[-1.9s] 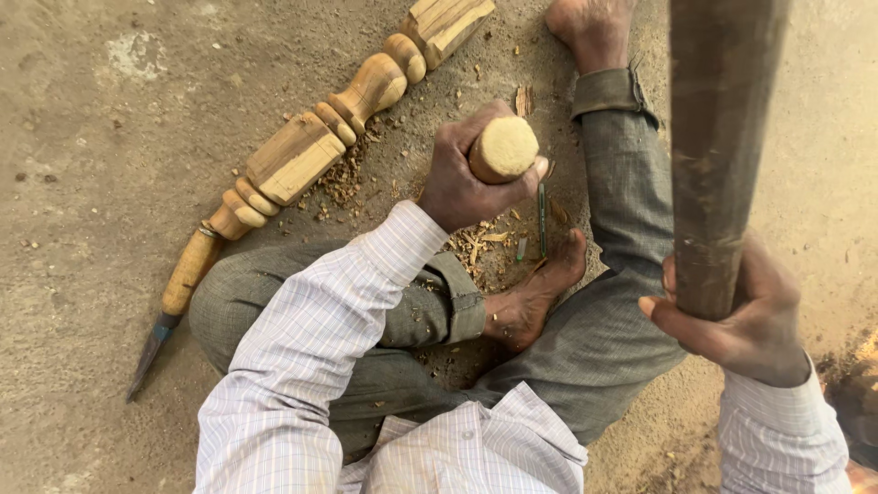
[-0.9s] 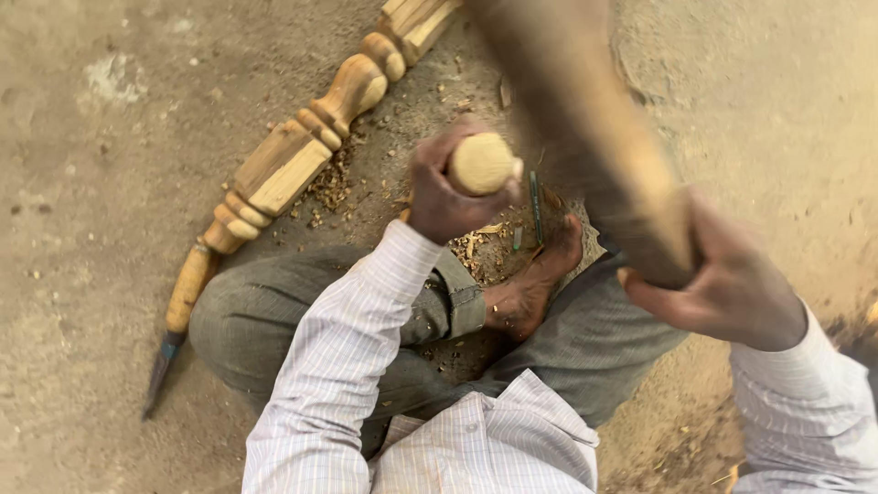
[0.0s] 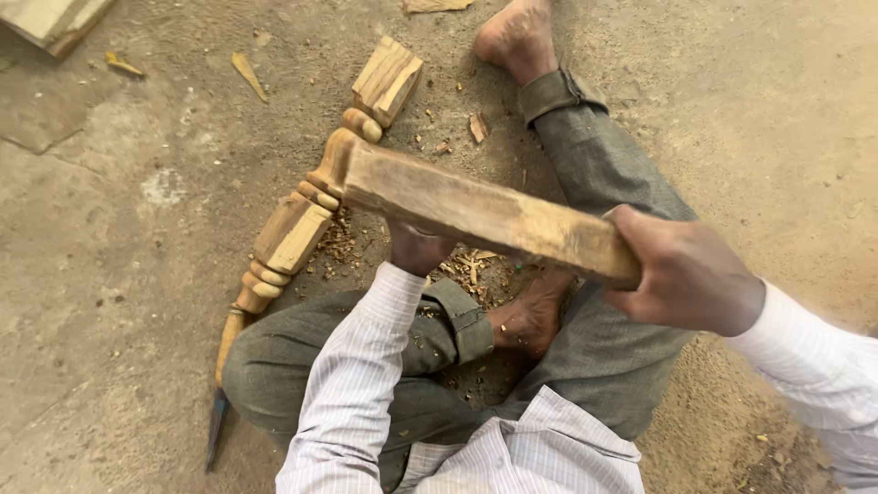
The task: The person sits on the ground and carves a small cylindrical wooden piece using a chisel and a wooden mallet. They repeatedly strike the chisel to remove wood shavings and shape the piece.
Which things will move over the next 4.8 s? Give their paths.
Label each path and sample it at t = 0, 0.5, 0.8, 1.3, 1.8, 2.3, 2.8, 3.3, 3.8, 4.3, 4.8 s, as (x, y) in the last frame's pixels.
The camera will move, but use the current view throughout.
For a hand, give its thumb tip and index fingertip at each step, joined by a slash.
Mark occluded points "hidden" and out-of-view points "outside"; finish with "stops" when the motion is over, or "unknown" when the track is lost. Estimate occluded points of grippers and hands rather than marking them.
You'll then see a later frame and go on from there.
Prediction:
wooden block mallet: (487, 215) (498, 217) (580, 152) (548, 158) (517, 153) (489, 165) (482, 196) (488, 197) (562, 168) (578, 151) (537, 153)
left hand: (466, 211)/(430, 181) (473, 203)/(449, 184) (473, 179)/(453, 177) (479, 186)/(458, 179) (474, 188)/(459, 178) (459, 189)/(414, 159) (474, 196)/(464, 181) (483, 195)/(462, 160) (474, 173)/(455, 163) (474, 191)/(455, 169) (468, 175)/(452, 164)
right hand: (608, 285)/(607, 227) (602, 285)/(606, 230) (615, 291)/(634, 235) (605, 298)/(620, 242) (622, 284)/(635, 230) (602, 277)/(605, 215) (605, 263)/(619, 243) (599, 295)/(601, 230) (612, 307)/(624, 247) (613, 297)/(622, 231) (622, 296)/(631, 223)

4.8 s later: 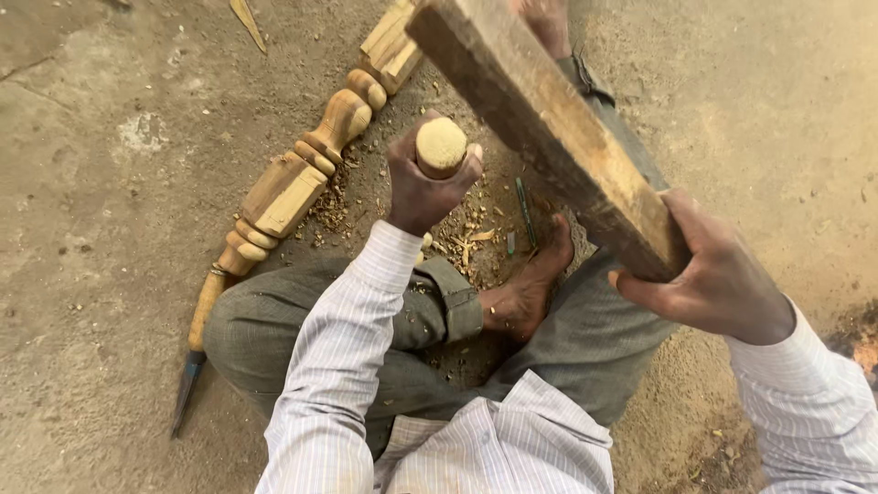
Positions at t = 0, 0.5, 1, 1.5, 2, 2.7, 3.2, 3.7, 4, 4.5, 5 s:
wooden block mallet: (551, 134) (537, 135) (523, 137) (529, 155) (633, 135) (576, 134) (554, 150) (546, 154) (536, 145) (517, 162) (547, 139)
wide flat chisel: (440, 150) (439, 136) (450, 148) (445, 166) (454, 171) (437, 176) (432, 140) (444, 157) (442, 153) (445, 168) (453, 163)
left hand: (478, 151)/(463, 138) (477, 142)/(459, 116) (487, 154)/(472, 137) (489, 166)/(481, 141) (492, 175)/(475, 154) (476, 174)/(461, 158) (472, 141)/(457, 127) (485, 154)/(467, 146) (481, 153)/(463, 146) (492, 170)/(478, 148) (488, 167)/(474, 149)
right hand: (620, 282)/(636, 212) (610, 275)/(622, 206) (622, 270)/(631, 207) (627, 259)/(638, 205) (617, 269)/(635, 215) (613, 277)/(630, 219) (603, 282)/(623, 225) (598, 283)/(613, 217) (606, 273)/(625, 224) (610, 273)/(624, 219) (614, 269)/(635, 223)

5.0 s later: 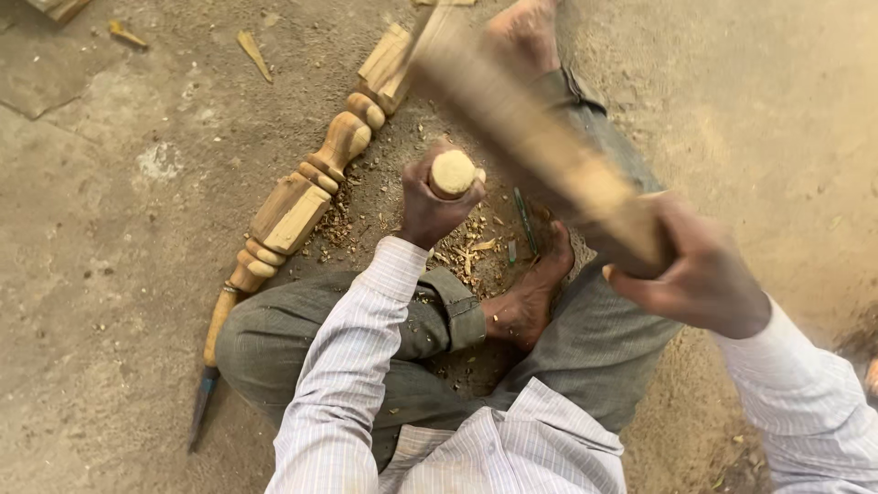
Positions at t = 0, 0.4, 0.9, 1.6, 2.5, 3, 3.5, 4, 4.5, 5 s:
wooden block mallet: (538, 148) (525, 157) (589, 222) (591, 234) (499, 197) (613, 256) (616, 254) (604, 240) (595, 236) (594, 230)
wide flat chisel: (451, 176) (445, 180) (428, 144) (448, 166) (390, 147) (344, 133) (218, 161) (228, 169) (224, 153) (224, 153)
turned wooden piece with mortise slot: (433, 239) (433, 239) (433, 239) (433, 239) (433, 239) (433, 239) (433, 239) (433, 239) (461, 223) (451, 221)
left hand: (485, 178)/(471, 162) (478, 174)/(462, 170) (470, 142)/(447, 119) (488, 164)/(470, 150) (482, 185)/(466, 158) (409, 128)/(359, 101) (268, 127)/(250, 93) (311, 121)/(286, 113) (436, 226)/(403, 179) (434, 222)/(398, 166)
right hand: (611, 272)/(629, 226) (598, 278)/(611, 222) (596, 330)/(616, 293) (592, 330)/(612, 287) (603, 289)/(610, 242) (603, 349)/(626, 321) (595, 337)/(614, 317) (592, 337)/(607, 297) (584, 338)/(602, 289) (582, 332)/(592, 297)

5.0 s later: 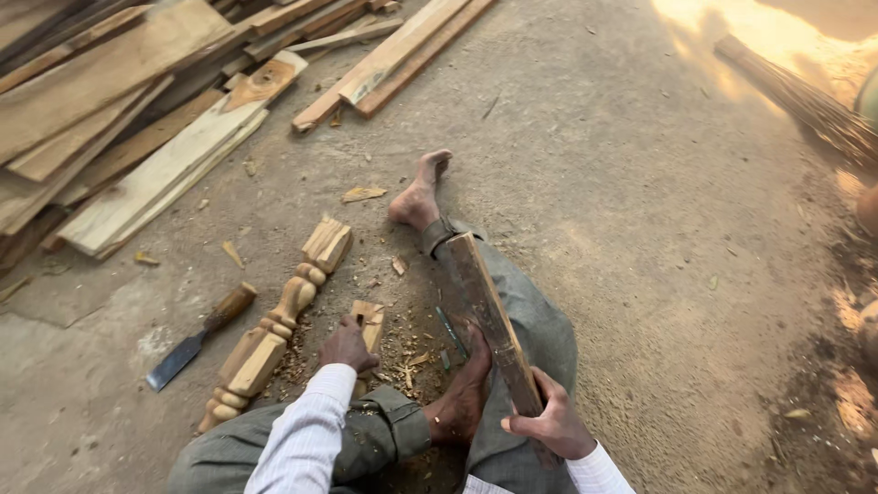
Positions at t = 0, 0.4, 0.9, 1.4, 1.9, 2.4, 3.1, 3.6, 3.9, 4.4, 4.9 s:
wooden block mallet: (491, 329) (491, 331) (502, 332) (529, 353) (529, 354) (532, 353) (551, 346) (555, 356) (552, 353) (558, 354) (560, 354)
narrow chisel with metal-ringed handle: hidden hidden hidden hidden hidden hidden outside (112, 330) (285, 292) (339, 307) (359, 305)
turned wooden piece with mortise slot: (364, 340) (366, 337) (379, 350) (383, 351) (359, 363) stops
left hand: (378, 357)/(342, 318) (384, 362)/(358, 322) (388, 374)/(361, 326) (397, 378)/(369, 324) (522, 429)/(479, 327) (497, 423)/(476, 360) outside (193, 305)/(165, 299) (333, 292)/(319, 273) (383, 311)/(371, 286) (404, 317)/(389, 291)
right hand: (504, 419)/(511, 388) (504, 420)/(511, 377) (511, 427)/(515, 381) (528, 442)/(535, 412) (526, 430)/(530, 400) (527, 430)/(530, 399) (547, 422)/(546, 391) (549, 436)/(549, 402) (547, 440)/(547, 408) (551, 447)/(549, 414) (553, 451)/(552, 416)

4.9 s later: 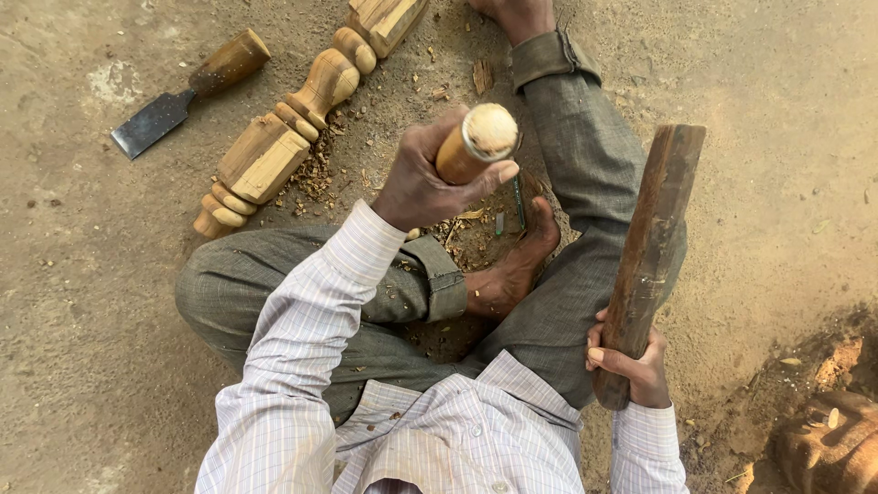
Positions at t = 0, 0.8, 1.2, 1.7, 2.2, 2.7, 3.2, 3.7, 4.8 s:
wooden block mallet: (649, 263) (758, 147) outside outside outside outside (621, 215) (626, 250) (574, 184)
narrow chisel with metal-ringed handle: (469, 151) (490, 162) (479, 175) (465, 188) (470, 175) (469, 171) (491, 168) (463, 171) (477, 182)
left hand: (513, 178)/(504, 134) (512, 184)/(506, 160) (504, 194)/(495, 166) (500, 196)/(489, 170) (498, 194)/(491, 168) (491, 190)/(484, 161) (514, 187)/(510, 155) (493, 196)/(491, 160) (498, 208)/(507, 181)
right hand: (596, 354)/(604, 317) (699, 314)/(725, 251) (728, 337)/(734, 308) (790, 383)/(822, 329) (773, 371)/(808, 313) (750, 347)/(842, 290) (604, 340)/(624, 296) (586, 350)/(607, 320) (629, 307)/(650, 278)

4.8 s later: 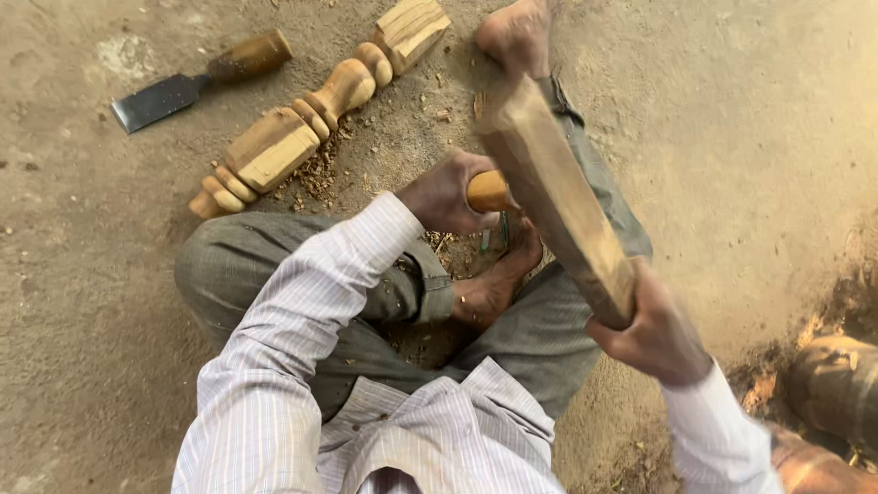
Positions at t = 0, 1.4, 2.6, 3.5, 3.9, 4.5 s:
wooden block mallet: (562, 206) (619, 243) (608, 305) (609, 314) (607, 314) (407, 173)
narrow chisel with metal-ringed handle: (483, 192) (498, 160) (444, 129) (390, 158) (387, 173) hidden
left hand: (499, 218)/(510, 193) (512, 181)/(514, 158) (474, 142)/(467, 104) (433, 142)/(408, 133) (426, 153)/(399, 145) (438, 181)/(421, 168)
right hand: (604, 318)/(625, 291) (581, 340)/(606, 310) (563, 372)/(584, 356) (562, 381)/(584, 364) (562, 383)/(582, 369) (609, 286)/(622, 225)

